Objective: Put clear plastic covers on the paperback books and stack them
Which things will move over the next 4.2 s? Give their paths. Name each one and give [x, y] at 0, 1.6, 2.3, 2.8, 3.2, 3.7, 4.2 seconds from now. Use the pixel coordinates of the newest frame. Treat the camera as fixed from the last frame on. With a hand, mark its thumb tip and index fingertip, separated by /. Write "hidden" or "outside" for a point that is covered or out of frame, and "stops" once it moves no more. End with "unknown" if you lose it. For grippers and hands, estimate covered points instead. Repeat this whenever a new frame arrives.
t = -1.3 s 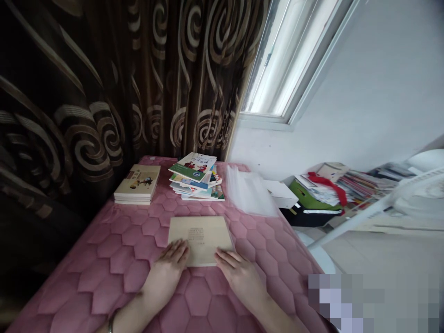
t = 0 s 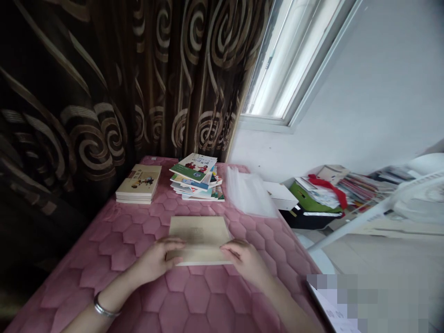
clear plastic book cover: [201, 245] [198, 200] stops
left hand: [181, 257]/[188, 247] [176, 227]/[176, 219] [178, 226]/[177, 218] [177, 227]/[178, 218] [177, 227]/[178, 218] [167, 218]/[175, 223] [175, 220]/[176, 223]
right hand: [226, 248]/[220, 252] [219, 181]/[221, 183] [211, 267]/[200, 244] [213, 257]/[204, 252] [214, 260]/[205, 253] [217, 237]/[212, 239] [198, 229]/[188, 219]

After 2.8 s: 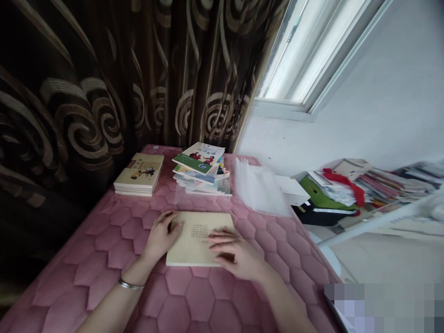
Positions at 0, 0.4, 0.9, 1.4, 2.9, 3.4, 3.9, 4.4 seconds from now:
clear plastic book cover: [203, 201] [203, 201] [203, 201] [203, 201] [201, 197] [202, 195] [201, 192] [202, 191]
left hand: [178, 223]/[179, 214] [178, 223]/[179, 214] [166, 215]/[176, 219] [176, 217]/[177, 219] [179, 203]/[177, 197] [180, 208]/[178, 199] [182, 205]/[178, 201] [182, 204]/[176, 198]
right hand: [217, 260]/[207, 253] [219, 263]/[208, 255] [223, 239]/[216, 240] [201, 229]/[191, 217] [183, 230]/[185, 213] [185, 227]/[185, 212] [201, 215]/[199, 203] [222, 206]/[231, 195]

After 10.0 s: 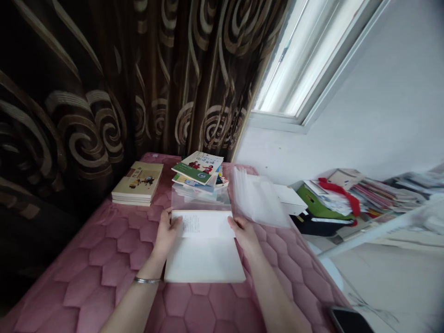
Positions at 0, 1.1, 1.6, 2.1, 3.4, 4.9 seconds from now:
left hand: [181, 218]/[173, 210] [179, 217]/[175, 210] [179, 216]/[176, 211] [176, 215]/[169, 216] [179, 214]/[173, 224] [182, 216]/[176, 214]

